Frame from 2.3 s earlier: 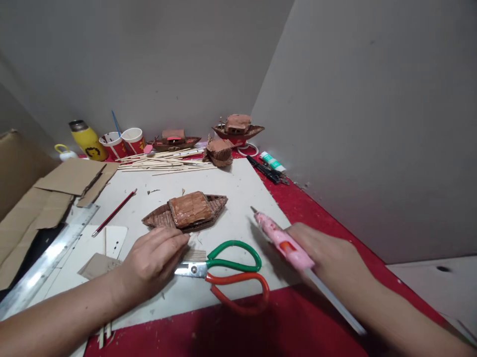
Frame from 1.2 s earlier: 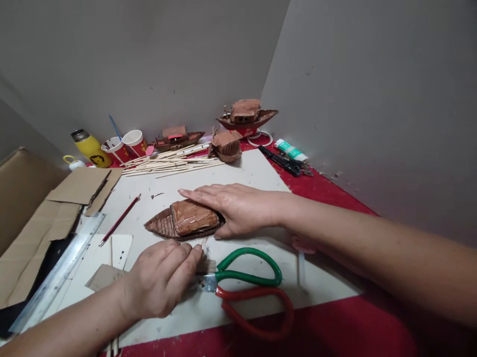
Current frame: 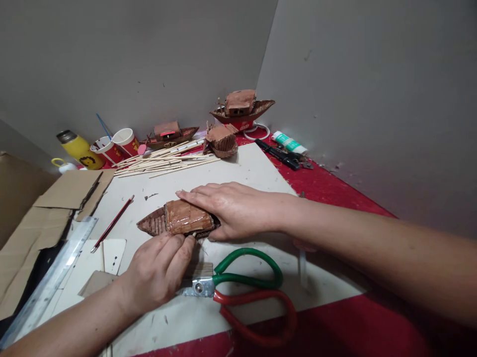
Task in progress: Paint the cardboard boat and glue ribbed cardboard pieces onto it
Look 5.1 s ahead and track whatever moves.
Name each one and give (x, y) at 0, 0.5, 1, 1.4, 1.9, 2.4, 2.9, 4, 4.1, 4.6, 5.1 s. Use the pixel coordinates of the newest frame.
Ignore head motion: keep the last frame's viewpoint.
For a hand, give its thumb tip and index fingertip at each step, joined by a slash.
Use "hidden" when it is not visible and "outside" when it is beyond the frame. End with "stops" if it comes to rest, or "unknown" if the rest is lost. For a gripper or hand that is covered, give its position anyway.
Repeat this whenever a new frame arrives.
pink hot glue gun: (303, 244) (303, 244) (303, 244) (303, 244) (303, 244) (303, 244) (303, 244) (303, 244) (303, 244) (305, 233) (294, 239)
small ribbed cardboard piece: (202, 269) (202, 269) (202, 269) (202, 269) (202, 269) (202, 269) (202, 269) (187, 269) (179, 263) (182, 248) (150, 220)
left hand: (185, 258)/(195, 240) (187, 253)/(195, 238) (188, 252)/(196, 238) (190, 251)/(195, 242) (187, 249)/(194, 238) (186, 249)/(196, 236) (185, 246)/(189, 227) (175, 276)/(175, 281) (167, 275)/(170, 273) (174, 262)/(169, 248) (141, 239)/(138, 232)
right hand: (207, 235)/(179, 195) (208, 233)/(178, 195) (210, 232)/(178, 194) (208, 233)/(179, 193) (209, 233)/(179, 193) (208, 232)/(178, 193) (208, 233)/(178, 193) (210, 240)/(175, 191) (217, 229)/(190, 188) (322, 252)/(312, 234) unknown

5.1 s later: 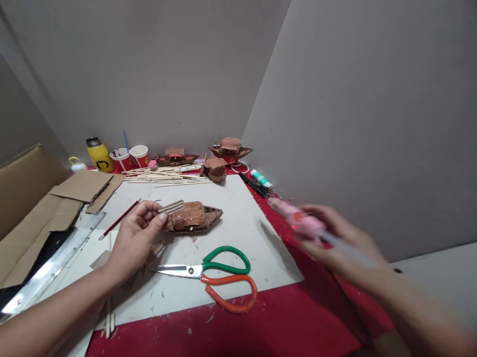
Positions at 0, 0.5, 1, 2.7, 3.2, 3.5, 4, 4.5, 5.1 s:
pink hot glue gun: (260, 233) (245, 227) (216, 231) (231, 231) (241, 234) (268, 228) hidden hidden (250, 221)
small ribbed cardboard piece: (172, 207) (172, 211) (171, 212) (172, 213) (174, 215) (183, 222) (200, 227) (193, 221) (189, 226)
left hand: (171, 214)/(164, 213) (168, 214)/(167, 219) (166, 215)/(166, 220) (166, 217)/(167, 222) (170, 219)/(168, 225) (177, 222)/(174, 232) (192, 224)/(188, 236) (164, 210)/(163, 216) (172, 217)/(171, 217)

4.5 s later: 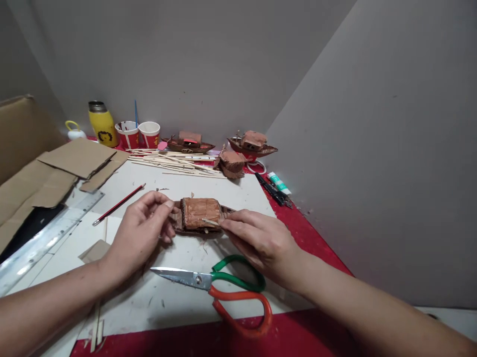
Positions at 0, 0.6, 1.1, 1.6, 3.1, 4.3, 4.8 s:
small ribbed cardboard piece: (211, 222) (202, 225) stops
left hand: (177, 203)/(174, 211) (185, 213)/(181, 212) (191, 234)/(200, 223) (190, 235)/(200, 229) (180, 229)/(192, 197) (183, 229)/(196, 204) (195, 232)/(198, 204)
right hand: (230, 232)/(217, 227) (220, 234)/(212, 231) (223, 235)/(213, 231) (224, 235)/(216, 230) (222, 233)/(213, 230) stops

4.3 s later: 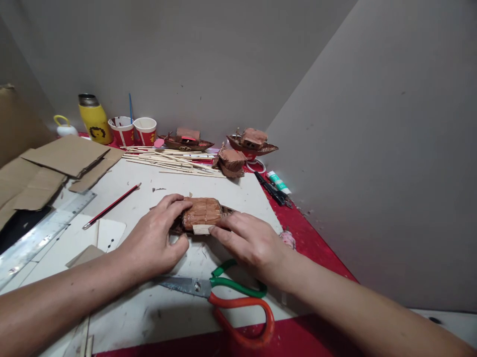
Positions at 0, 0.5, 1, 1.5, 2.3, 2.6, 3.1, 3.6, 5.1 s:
brown cardboard boat with canopy: (201, 215) (201, 216) (201, 215) (200, 214) (199, 194) (205, 199) (194, 263) (177, 240) (189, 222)
small ribbed cardboard piece: (203, 229) (203, 229) (202, 229) (207, 229) (205, 201) (231, 196) (229, 285) (196, 251) (174, 226)
short wooden stick: hidden hidden hidden hidden hidden (222, 206) (220, 314) hidden hidden
left hand: (180, 233)/(194, 206) (193, 236)/(196, 206) (192, 238)/(195, 205) (173, 225)/(177, 205) (151, 243)/(146, 226) (227, 286)/(192, 211) unknown
right hand: (220, 236)/(212, 235) (221, 237)/(212, 234) (223, 239)/(214, 231) (242, 221)/(236, 209) (223, 205)/(218, 205) (245, 241)/(244, 245) (261, 327)/(255, 321) unknown

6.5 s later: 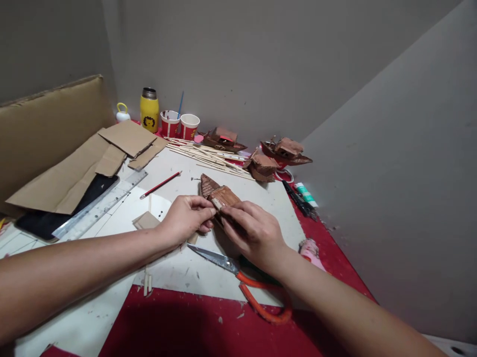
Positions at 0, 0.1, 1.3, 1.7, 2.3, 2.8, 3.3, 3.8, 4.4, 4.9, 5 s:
brown cardboard boat with canopy: (222, 198) (222, 198) (226, 198) (226, 197) (226, 198) (230, 205) (230, 201) (231, 201) (230, 200) (231, 206) (231, 206)
small ribbed cardboard piece: (217, 204) (217, 204) (218, 203) (219, 203) (219, 204) (221, 208) (226, 206) (226, 207) (226, 206) (222, 204) (222, 204)
left hand: (219, 211)/(216, 212) (219, 211)/(217, 213) (218, 212)/(217, 212) (218, 210)/(218, 212) (217, 204)/(219, 212) (219, 201)/(217, 207) (224, 204)/(222, 205) (228, 210)/(228, 209) (230, 209)/(231, 208) (200, 179)/(197, 182) (199, 183)/(197, 188)
right hand: (225, 220)/(219, 212) (226, 220)/(219, 211) (226, 219)/(221, 210) (227, 218)/(223, 209) (225, 219)/(220, 209) (238, 211)/(236, 185) (232, 229)/(233, 175) (230, 226)/(233, 174) (232, 227)/(236, 172) (254, 223)/(259, 184) (259, 218)/(257, 187)

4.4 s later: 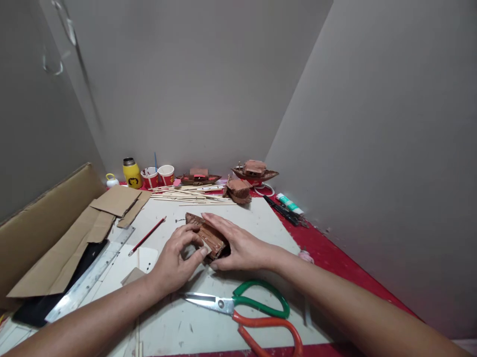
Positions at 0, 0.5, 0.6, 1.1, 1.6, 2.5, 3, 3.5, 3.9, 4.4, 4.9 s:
brown cardboard boat with canopy: (209, 237) (211, 243) (211, 243) (207, 244) (204, 238) (201, 242) (206, 258) (211, 247) stops
small ribbed cardboard piece: (204, 245) (201, 244) (201, 244) (189, 235) (194, 218) (189, 221) (202, 233) (212, 225) (209, 228) stops
scissors with green and orange handles: (233, 307) (233, 307) (233, 307) (233, 307) (233, 307) (233, 307) (233, 307) (233, 306) (238, 313) (290, 306) (292, 295)
left hand: (203, 249)/(204, 248) (174, 227)/(176, 229) (175, 230)/(178, 234) (181, 234)/(187, 241) (191, 247)/(195, 240) (180, 249)/(189, 240) (186, 249)/(190, 247) (187, 236)/(188, 231) (191, 265)/(188, 227) (195, 271)/(191, 225) (192, 265)/(190, 231)
right hand: (215, 265)/(201, 214) (232, 256)/(231, 215) (235, 249)/(232, 218) (226, 259)/(225, 232) (221, 263)/(222, 229) (240, 228)/(235, 219) (273, 278)/(259, 266) (279, 330)/(256, 303) (292, 342)/(272, 335) (317, 332)/(318, 324) (308, 322)/(324, 309)

